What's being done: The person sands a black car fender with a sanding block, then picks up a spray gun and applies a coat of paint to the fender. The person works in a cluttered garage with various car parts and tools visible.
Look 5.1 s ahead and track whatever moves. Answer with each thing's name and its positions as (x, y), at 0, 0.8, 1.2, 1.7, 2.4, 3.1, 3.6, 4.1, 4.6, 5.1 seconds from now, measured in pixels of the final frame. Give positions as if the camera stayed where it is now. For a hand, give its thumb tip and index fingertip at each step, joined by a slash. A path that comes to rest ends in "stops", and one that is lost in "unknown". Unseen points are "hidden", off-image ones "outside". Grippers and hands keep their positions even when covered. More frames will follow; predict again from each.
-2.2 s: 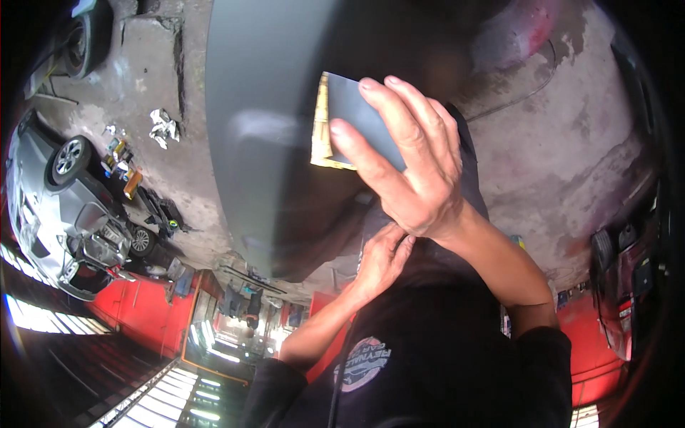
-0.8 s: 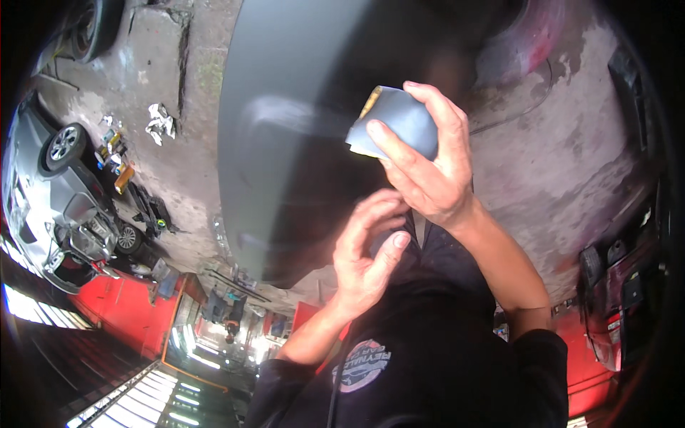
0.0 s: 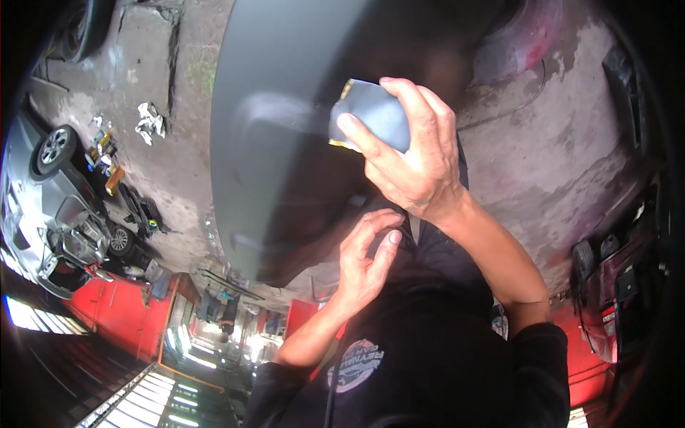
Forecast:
grey sandpaper block with yellow edge: (369, 116) (372, 121) (378, 124) (387, 125) (450, 147) (452, 173) (461, 171) (461, 167) (470, 169) (486, 174)
left hand: (398, 235)/(397, 219) (397, 236)/(397, 221) (400, 237)/(400, 223) (400, 237)/(401, 222) (342, 167)/(275, 104) (336, 195)/(309, 121) (361, 207)/(330, 138) (343, 169)/(268, 108) (422, 156)/(388, 64) (267, 215)/(216, 206)
right hand: (377, 147)/(352, 120) (380, 154)/(355, 122) (381, 160)/(358, 126) (383, 161)/(365, 123) (450, 174)/(443, 149) (456, 189)/(454, 171) (466, 185)/(463, 169) (467, 185)/(465, 169) (473, 186)/(473, 170) (490, 185)/(488, 170)

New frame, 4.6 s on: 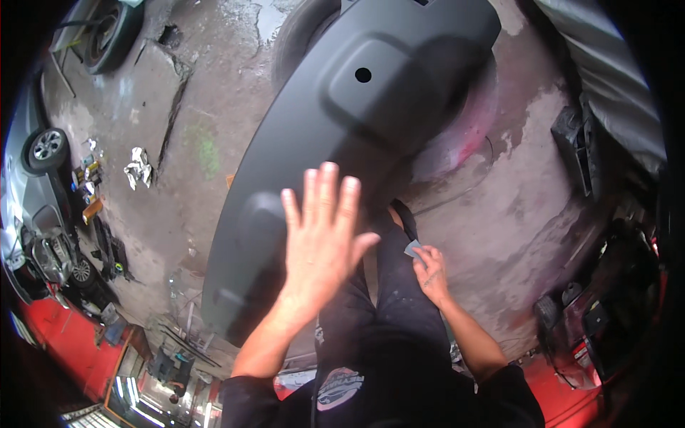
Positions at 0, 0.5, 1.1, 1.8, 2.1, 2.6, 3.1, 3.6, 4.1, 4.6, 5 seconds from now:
grey sandpaper block with yellow edge: (414, 249) (429, 252) (432, 251) (429, 255) (399, 276) (357, 299) (405, 272) (411, 267) (414, 266) (409, 267) (400, 259)
left hand: (367, 240)/(348, 180) (251, 275)/(211, 262) (303, 271)/(255, 254) (321, 311)/(296, 291) (312, 320)/(296, 308) (325, 325)/(323, 315) (294, 269)/(272, 248) (317, 243)/(299, 208) (302, 228)/(267, 195) (338, 264)/(327, 230) (347, 281)/(341, 252)
right hand: (417, 263)/(417, 250) (432, 261)/(431, 249) (437, 258)/(436, 244) (432, 262)/(431, 247) (406, 287)/(401, 271) (363, 314)/(356, 289) (406, 286)/(407, 266) (412, 278)/(413, 261) (415, 278)/(416, 261) (412, 279)/(413, 262) (403, 275)/(402, 253)

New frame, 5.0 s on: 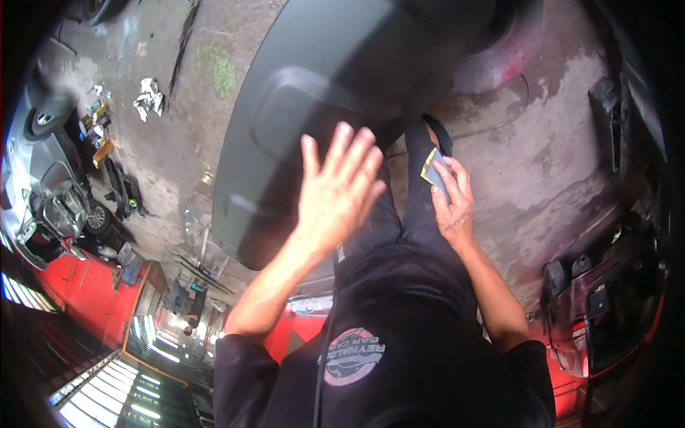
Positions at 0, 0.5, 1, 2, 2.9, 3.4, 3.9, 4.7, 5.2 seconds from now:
grey sandpaper block with yellow edge: (435, 171) (368, 105) (356, 109) (317, 87) (317, 83) (318, 86) (409, 149) (419, 155) (420, 148)
left hand: (376, 186)/(373, 151) (362, 205)/(357, 184) (306, 161)/(269, 133) (306, 158)/(276, 124) unknown
right hand: (436, 189)/(437, 165) (377, 136)/(356, 98) (369, 138)/(351, 104) (330, 120)/(320, 88) (338, 120)/(314, 83) (337, 123)/(318, 88) (414, 177)/(402, 146) (426, 180)/(416, 154) (423, 174)/(414, 143)

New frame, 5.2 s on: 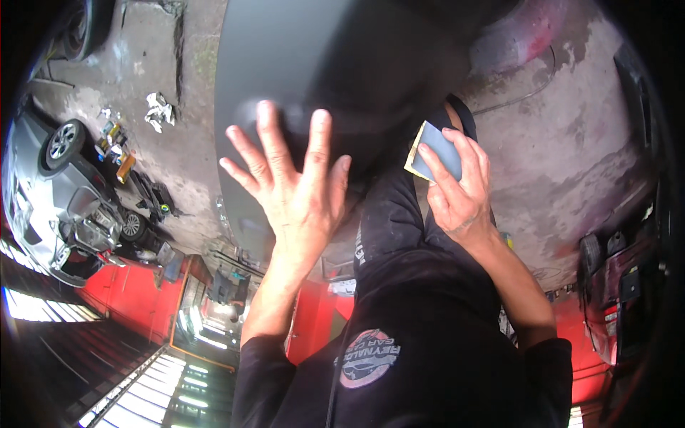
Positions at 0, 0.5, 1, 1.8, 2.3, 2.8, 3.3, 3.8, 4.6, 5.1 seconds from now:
grey sandpaper block with yellow edge: (435, 152) (333, 106) (340, 104) (340, 100) (333, 100) (478, 152) (495, 159) (455, 192) (435, 227) (459, 220)
metal spray gun with paint cup: hidden hidden hidden hidden hidden hidden hidden (531, 84) (511, 107) (504, 116)
black air hose: (544, 86) (544, 86) (544, 86) (544, 86) (544, 86) (544, 86) (544, 86) (544, 86) (544, 86) (576, 101)
left hand: (345, 163)/(330, 114) (309, 174)/(265, 146) (315, 173)/(268, 143) unknown
right hand: (441, 181)/(426, 148) (344, 140)/(326, 113) (353, 136)/(329, 110) (350, 140)/(331, 114) (347, 138)/(327, 111) (483, 174)/(475, 150) (507, 158)/(494, 138) (502, 191)/(493, 171) (497, 50)/(494, 47) (528, 127)/(520, 113)

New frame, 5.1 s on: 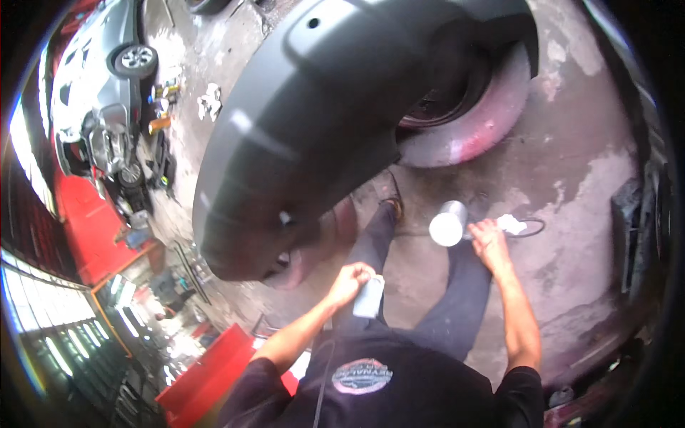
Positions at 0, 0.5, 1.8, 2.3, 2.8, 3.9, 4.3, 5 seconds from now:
grey sandpaper block with yellow edge: (369, 296) hidden hidden hidden hidden (398, 348) (403, 333) (485, 319)
metal spray gun with paint cup: (456, 227) (416, 286) (380, 263) (343, 259) (336, 282) (411, 149) (376, 70) (339, 79)
black air hose: (538, 229) (491, 270) (499, 224) (510, 246) (521, 275) (504, 300) (496, 310) (563, 262)
left hand: (370, 275)/(373, 277) (390, 309)/(385, 260) (365, 295)/(312, 259) (320, 297)/(257, 257) (322, 321)/(242, 257) (394, 304)/(397, 299) (405, 294)/(411, 282) (495, 223)/(504, 193)
right hand: (477, 243)/(472, 227) (434, 305)/(427, 292) (420, 276)/(396, 255) (396, 277)/(361, 249) (391, 312)/(366, 282) (441, 271)/(412, 223) (379, 267)/(335, 220) (375, 198)/(357, 151)

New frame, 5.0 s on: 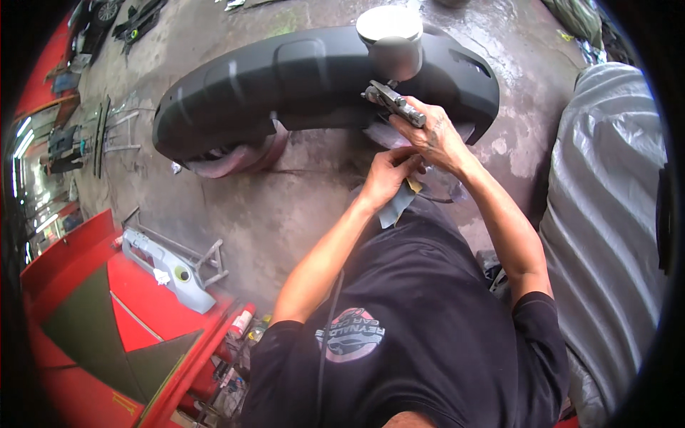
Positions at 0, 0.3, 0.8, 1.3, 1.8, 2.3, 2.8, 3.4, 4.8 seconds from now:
grey sandpaper block with yellow edge: (396, 203) (401, 203) (389, 212) (373, 215) (346, 244) (343, 246) (343, 247) stops
metal spray gun with paint cup: (392, 78) (394, 76) (396, 44) (395, 78) (393, 30) (394, 71) (392, 36) (390, 73) (392, 41)
black air hose: (437, 200) (446, 193) (435, 174) (442, 193) (433, 161) (447, 187) (434, 155) (443, 188) (429, 171)
left hand: (418, 158)/(424, 155) (420, 155)/(424, 157) (402, 171)/(407, 172) (384, 175)/(388, 175) (353, 214)/(353, 216) (347, 217)/(348, 218) (347, 217)/(348, 219) stops
right hand: (396, 123)/(396, 108) (403, 117)/(403, 108) (395, 81)/(401, 71) (409, 114)/(409, 107) (393, 62)/(397, 55) (410, 107)/(407, 102) (392, 70)/(396, 61) (406, 110)/(403, 105) (394, 76)/(396, 66)

